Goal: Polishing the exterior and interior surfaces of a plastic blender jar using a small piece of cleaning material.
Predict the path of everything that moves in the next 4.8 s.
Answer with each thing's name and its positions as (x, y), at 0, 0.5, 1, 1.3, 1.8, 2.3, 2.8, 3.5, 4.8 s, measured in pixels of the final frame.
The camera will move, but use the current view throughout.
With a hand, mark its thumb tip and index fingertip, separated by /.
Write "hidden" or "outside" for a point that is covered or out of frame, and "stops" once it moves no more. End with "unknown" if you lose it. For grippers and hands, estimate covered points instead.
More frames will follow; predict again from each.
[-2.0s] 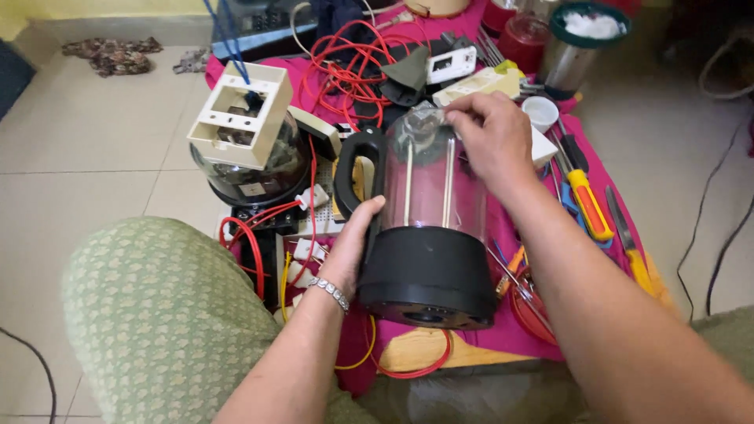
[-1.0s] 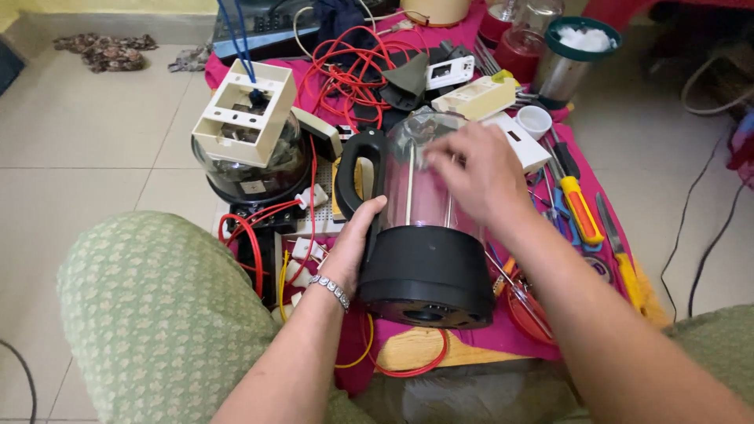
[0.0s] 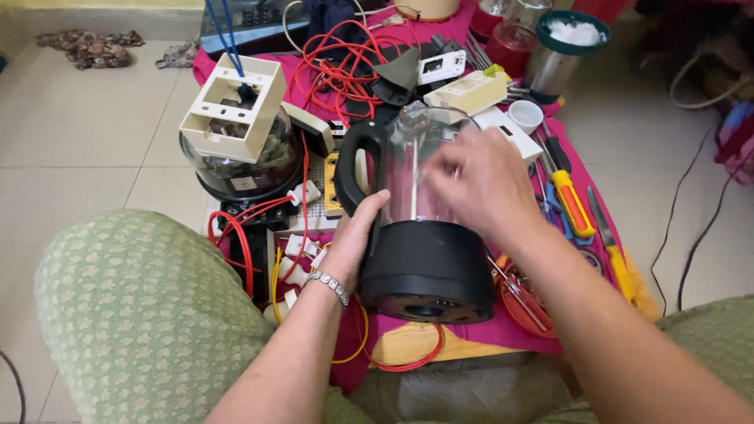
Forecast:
small white cotton wad: (419, 173) (434, 169) (414, 201) (441, 140) (406, 223) (474, 233) (443, 221) (475, 185) (479, 132)
left hand: (400, 191)/(375, 207) (414, 194)/(388, 205) (411, 195)/(391, 209) (413, 193)/(391, 207) (408, 192)/(381, 207) (396, 191)/(375, 206) stops
right hand: (431, 167)/(439, 174) (445, 167)/(448, 170) (427, 203)/(429, 200) (450, 141)/(451, 141) (417, 217)/(415, 217) (476, 238)/(471, 227) (451, 219)/(445, 212) (479, 188)/(473, 182) (483, 137)/(482, 131)

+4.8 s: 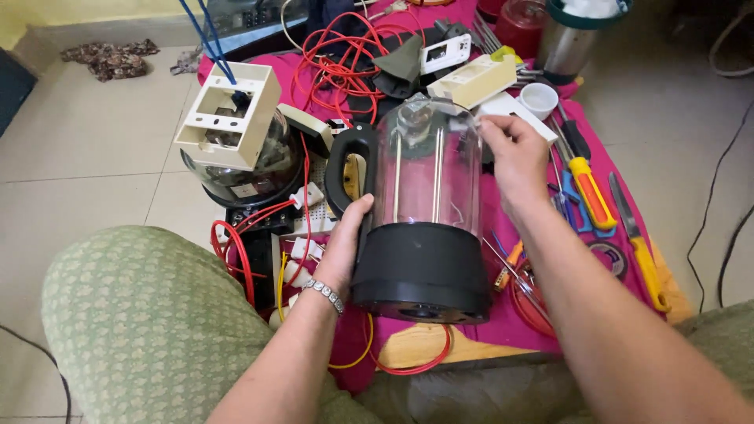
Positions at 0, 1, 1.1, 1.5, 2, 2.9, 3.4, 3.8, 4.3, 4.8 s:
small white cotton wad: (477, 122) (485, 147) (487, 134) (482, 154) (471, 123) (475, 121) (480, 135) (478, 139) (476, 138) (480, 117)
right hand: (482, 128)/(481, 121) (488, 154)/(488, 149) (492, 136)/(492, 132) (484, 161)/(485, 157) (478, 131)/(478, 122) (480, 128)/(481, 124) (482, 140)/(483, 137) (483, 141)/(483, 139) (479, 143)/(477, 141) (484, 128)/(485, 123)

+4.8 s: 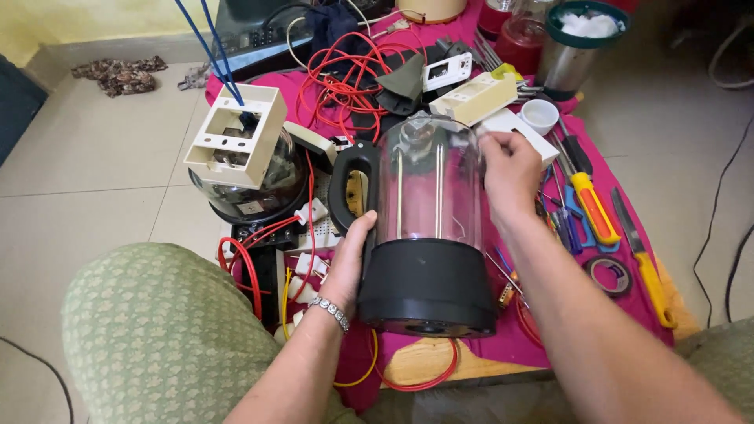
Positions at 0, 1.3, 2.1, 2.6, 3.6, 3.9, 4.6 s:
small white cotton wad: (479, 133) (429, 205) (422, 251) (406, 257) (375, 269) (376, 266) (409, 268)
left hand: (385, 211)/(373, 226) (381, 209)/(370, 224) (367, 220)/(383, 232) (373, 222)/(391, 232) (337, 210)/(367, 208) (339, 200)/(366, 207) (339, 212)/(366, 202)
right hand: (484, 144)/(484, 139) (438, 203)/(442, 199) (429, 254)/(435, 241) (380, 261)/(382, 257) (391, 268)/(389, 265) (380, 260)/(389, 257) (428, 272)/(433, 270)

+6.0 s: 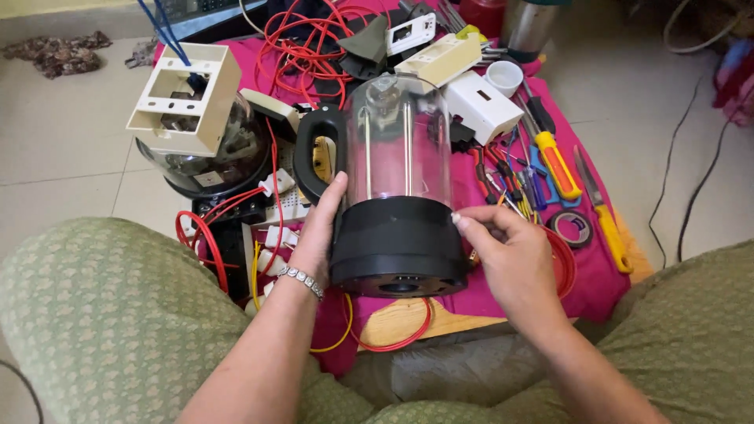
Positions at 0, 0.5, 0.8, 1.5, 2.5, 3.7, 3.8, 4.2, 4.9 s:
small white cotton wad: (456, 218) (441, 210) (389, 214) (384, 218) (400, 227) (397, 221) (408, 233) (408, 238) (379, 212)
left hand: (351, 172)/(332, 188) (352, 172)/(332, 189) (352, 175)/(332, 188) (341, 178)/(349, 186) (348, 182)/(360, 194) (342, 182)/(351, 190) (341, 182)/(351, 189) (341, 182)/(348, 189) (352, 179)/(361, 197)
right hand: (462, 227)/(458, 218) (445, 217)/(442, 208) (398, 214)/(393, 207) (396, 216)/(395, 214) (412, 225)/(409, 225) (406, 220)/(403, 219) (418, 233)/(415, 231) (420, 238)/(414, 235) (390, 208)/(395, 205)

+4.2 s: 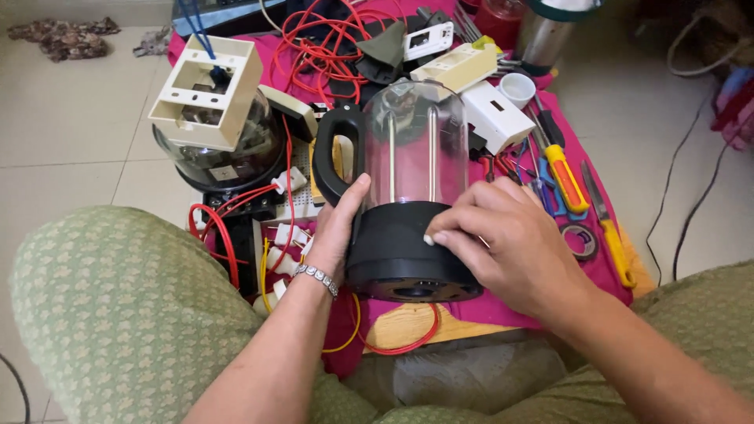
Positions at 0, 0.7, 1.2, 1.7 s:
small white cotton wad: (429, 239) (400, 213) (395, 219) (373, 247)
left hand: (362, 181)/(364, 188) (373, 178)/(379, 197) (372, 181)/(379, 202) (354, 181)/(373, 198)
right hand: (441, 240)/(436, 237) (412, 209)/(416, 207) (405, 216)/(413, 214) (384, 243)/(388, 242)

